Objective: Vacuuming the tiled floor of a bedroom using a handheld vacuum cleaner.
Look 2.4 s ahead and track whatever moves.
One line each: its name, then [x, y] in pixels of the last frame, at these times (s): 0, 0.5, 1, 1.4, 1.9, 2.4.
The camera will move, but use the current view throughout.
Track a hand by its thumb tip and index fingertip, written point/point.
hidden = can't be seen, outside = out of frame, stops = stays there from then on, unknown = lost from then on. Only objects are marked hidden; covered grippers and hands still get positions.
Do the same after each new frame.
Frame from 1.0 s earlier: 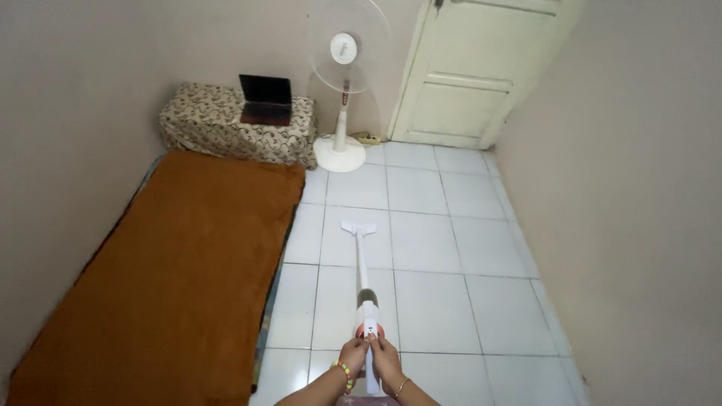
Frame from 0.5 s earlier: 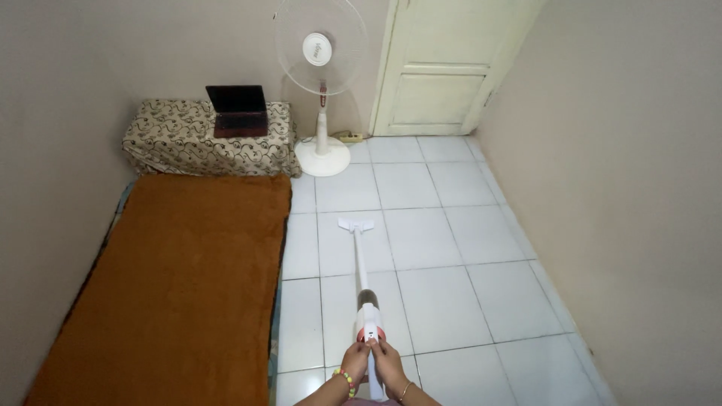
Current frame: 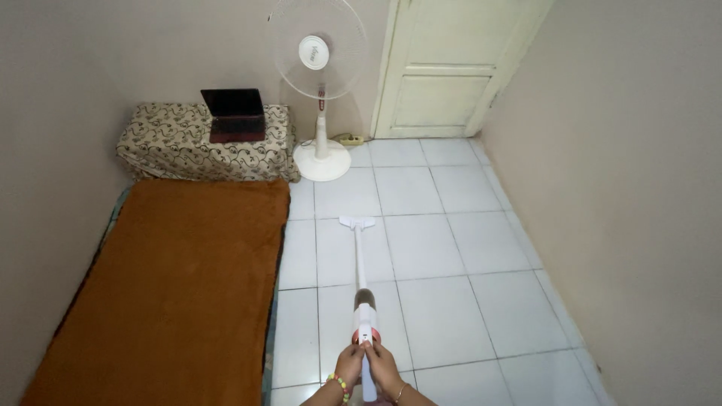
white stick vacuum cleaner: [364, 301] [376, 261] [382, 239] [379, 249] [373, 283] [373, 304]
left hand: [366, 338]/[372, 343] [380, 288]/[386, 294] [388, 254]/[393, 261] [384, 265]/[389, 273] [376, 311]/[381, 315] [381, 341]/[379, 346]
right hand: [366, 342]/[359, 344] [381, 291]/[375, 296] [387, 260]/[381, 268] [383, 273]/[377, 281] [377, 310]/[371, 314] [381, 336]/[376, 339]

